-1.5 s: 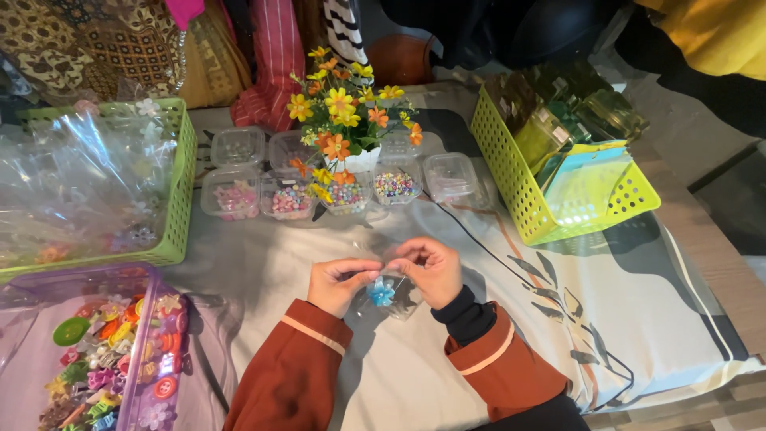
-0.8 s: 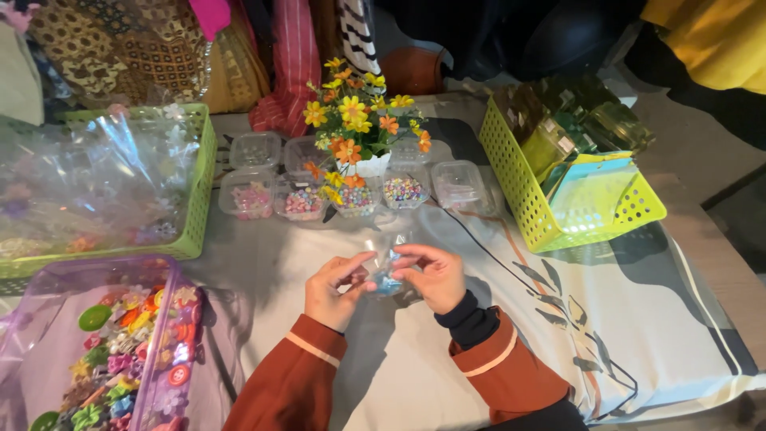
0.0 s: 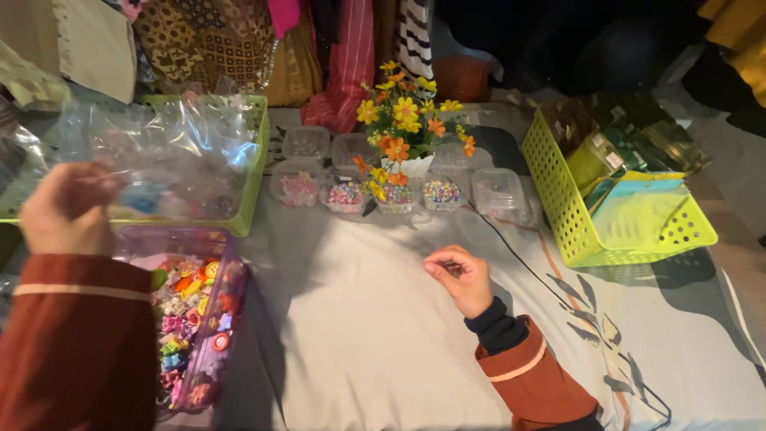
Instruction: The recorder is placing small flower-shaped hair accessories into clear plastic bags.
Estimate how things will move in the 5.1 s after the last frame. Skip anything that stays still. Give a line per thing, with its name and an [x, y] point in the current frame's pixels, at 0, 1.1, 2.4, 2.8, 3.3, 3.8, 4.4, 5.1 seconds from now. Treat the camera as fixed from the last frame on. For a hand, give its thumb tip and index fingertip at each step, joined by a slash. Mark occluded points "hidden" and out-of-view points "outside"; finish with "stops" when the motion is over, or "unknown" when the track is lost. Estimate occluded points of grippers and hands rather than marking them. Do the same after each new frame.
blue flower clip in clear bag: [141, 194] [144, 202] [152, 214] stops
pale pink flower clip: hidden hidden hidden hidden hidden hidden [399, 290] [427, 285]
left hand: [104, 196]/[104, 182] [157, 219]/[142, 178] [126, 236]/[121, 196] [195, 369]/[212, 305] [181, 300]/[179, 257] [195, 282]/[201, 266] [403, 291]/[400, 278] [428, 277]/[428, 267]
right hand: [427, 268]/[428, 264] [425, 272]/[424, 268] [423, 273]/[422, 268] [422, 274]/[421, 268] [421, 274]/[420, 268] [421, 275]/[420, 269] [428, 268]/[428, 262] [623, 209]/[623, 200]

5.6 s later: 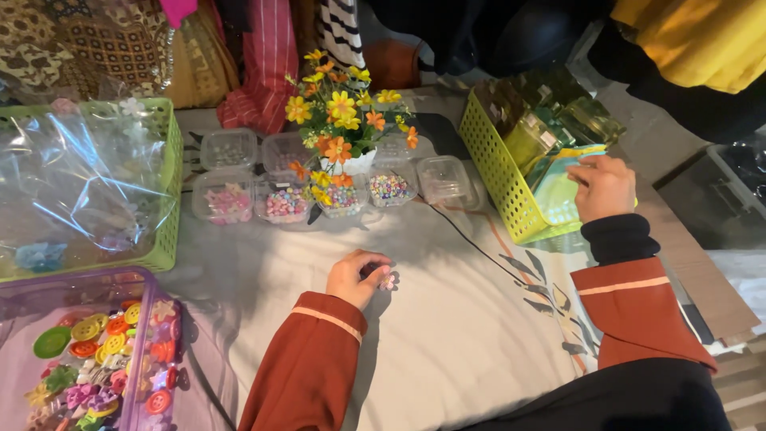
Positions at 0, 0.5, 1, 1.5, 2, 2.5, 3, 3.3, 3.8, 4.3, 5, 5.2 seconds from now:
pale pink flower clip: [388, 280] [381, 278] [384, 280] [386, 282] [419, 242] [409, 245] [399, 262] [397, 264] [394, 266] [418, 245] [400, 265] [396, 275]
clear plastic bag: hidden [468, 216] [352, 263] [347, 259] [374, 250] [382, 258] [383, 268] [382, 270] [381, 271] [400, 252] [394, 270] [393, 277]
left hand: [387, 270]/[387, 262] [366, 250]/[378, 248] [331, 242]/[342, 231] [344, 245]/[346, 232] [362, 254]/[363, 227] [375, 266]/[381, 236] [386, 270]/[390, 242] [388, 275]/[396, 244] [391, 278]/[388, 234] [393, 281]/[390, 245] [379, 264]/[387, 257] [380, 266]/[386, 254]
right hand: [579, 177]/[569, 170] [485, 202]/[479, 204] [363, 318]/[356, 299] [389, 284]/[391, 273] [422, 251]/[427, 241] [413, 256]/[419, 248] [410, 267]/[407, 258] [406, 274]/[405, 256] [403, 290]/[402, 265] [425, 253]/[424, 246] [413, 267]/[412, 261] [412, 276]/[407, 269]

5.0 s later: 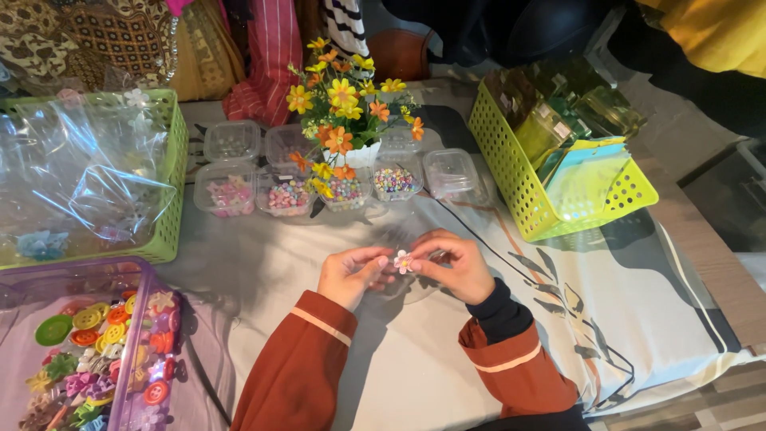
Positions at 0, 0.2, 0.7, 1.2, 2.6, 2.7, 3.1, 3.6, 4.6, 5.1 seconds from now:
pale pink flower clip: [403, 261] [400, 271] [398, 256] [387, 256] [373, 263] [376, 257] [396, 271] [392, 283] [390, 273] hidden
clear plastic bag: [397, 266] [396, 273] [396, 250] [401, 256] [400, 251] [398, 248] [416, 245] [397, 251] [390, 256] [182, 292]
left hand: [383, 260]/[391, 252] [383, 261]/[390, 249] [385, 261]/[382, 237] [388, 266]/[382, 239] [387, 270]/[382, 252] [384, 265]/[379, 249] [375, 266]/[388, 242] [383, 253]/[374, 235] [376, 264]/[368, 257] [135, 304]/[155, 268]
right hand: [416, 263]/[415, 257] [415, 273]/[410, 265] [415, 259]/[411, 249] [411, 283]/[400, 253] [416, 261]/[411, 262] [425, 251]/[420, 257] [435, 240]/[456, 203] [407, 260]/[431, 206] [409, 257]/[408, 251] [399, 268]/[393, 268]

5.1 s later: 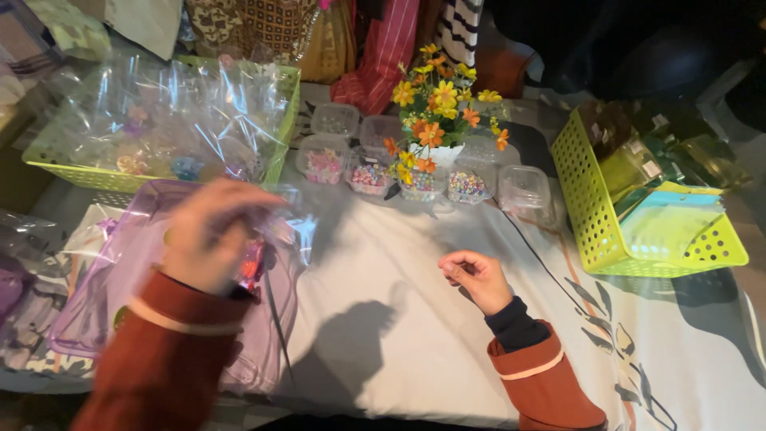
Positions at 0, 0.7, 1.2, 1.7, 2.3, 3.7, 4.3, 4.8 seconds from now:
clear plastic bag: [285, 225] [225, 154] [201, 155] [212, 156] [214, 155] hidden hidden hidden
left hand: [251, 225]/[272, 201] [198, 164]/[213, 142] [173, 177]/[197, 161] [185, 179]/[203, 171] [176, 268]/[185, 253] [450, 276]/[460, 262] [458, 280]/[461, 259] [456, 264]/[457, 252]
right hand: [449, 265]/[444, 264] [446, 268]/[441, 265] [445, 270]/[440, 268] [444, 269]/[440, 268] [447, 267]/[442, 265] [491, 250]/[489, 243] [661, 226]/[666, 223] [648, 212]/[648, 206]

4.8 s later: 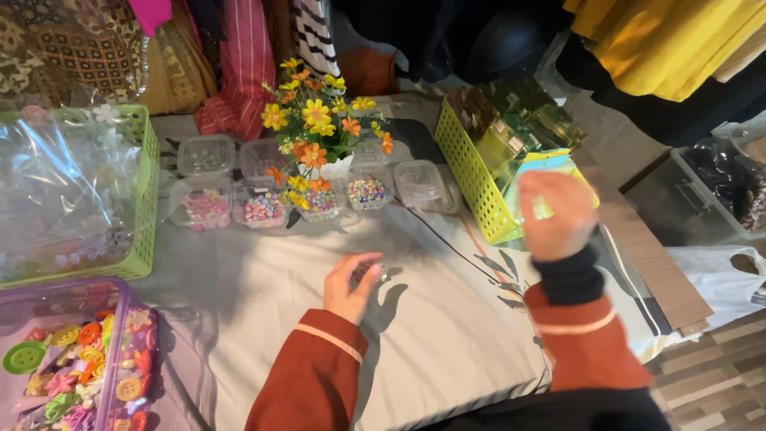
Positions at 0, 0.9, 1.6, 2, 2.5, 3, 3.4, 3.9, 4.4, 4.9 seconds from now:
white flower clip: [381, 274] [376, 278] [395, 251] [392, 254] [384, 271] [390, 260] [396, 260] [375, 270] [370, 270] [394, 292]
clear plastic bag: [527, 210] [354, 275] [360, 261] [368, 262] [366, 271] [371, 270] [374, 271] [374, 273] [369, 272] [388, 295]
left hand: [379, 269]/[377, 256] [347, 264]/[343, 242] [362, 270]/[344, 228] [368, 273]/[355, 229] [366, 270]/[345, 226] [372, 277]/[361, 231] [366, 279]/[368, 234] [378, 278]/[372, 241] [362, 275]/[355, 227] [376, 271]/[387, 267]
right hand: [528, 184]/[526, 178] [382, 289]/[384, 270] [405, 254]/[405, 245] [407, 258]/[401, 254] [407, 289]/[394, 274] [402, 265]/[399, 255] [406, 265]/[406, 255] [388, 272]/[380, 262] [385, 270]/[376, 258] [398, 294]/[385, 283]

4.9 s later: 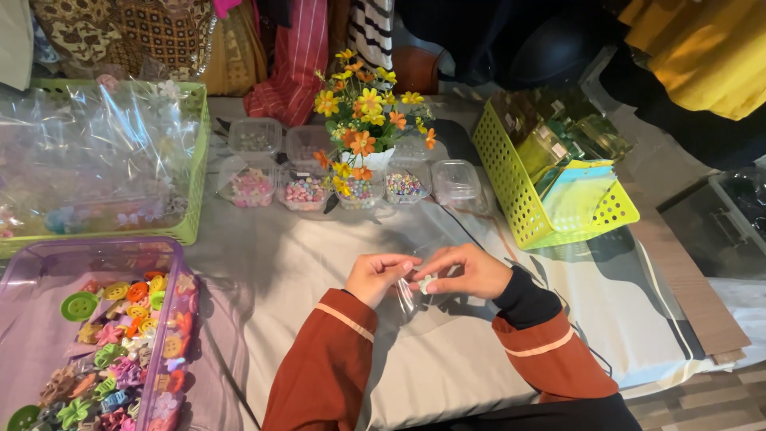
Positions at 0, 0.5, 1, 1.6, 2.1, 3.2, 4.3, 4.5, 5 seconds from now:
white flower clip: [427, 284] [419, 268] [408, 268] [398, 269] [391, 268] [423, 281] [406, 270] [412, 277] [418, 269]
clear plastic bag: [419, 287] [424, 262] [399, 260] [417, 263] [406, 264] [428, 264] [409, 245] [408, 249] [413, 254]
left hand: [407, 264]/[417, 261] [405, 263]/[408, 249] [403, 267]/[393, 242] [411, 282]/[405, 243] [410, 277]/[403, 246] [393, 249]/[398, 243] [386, 253]/[393, 242] [406, 261]/[406, 246] [395, 255]/[392, 248]
right hand: [430, 286]/[419, 274] [433, 261]/[427, 256] [424, 267]/[419, 268] [425, 295]/[409, 278] [424, 299]/[406, 271] [445, 241]/[441, 226] [420, 261]/[414, 243] [417, 263]/[411, 254] [425, 256]/[422, 240]

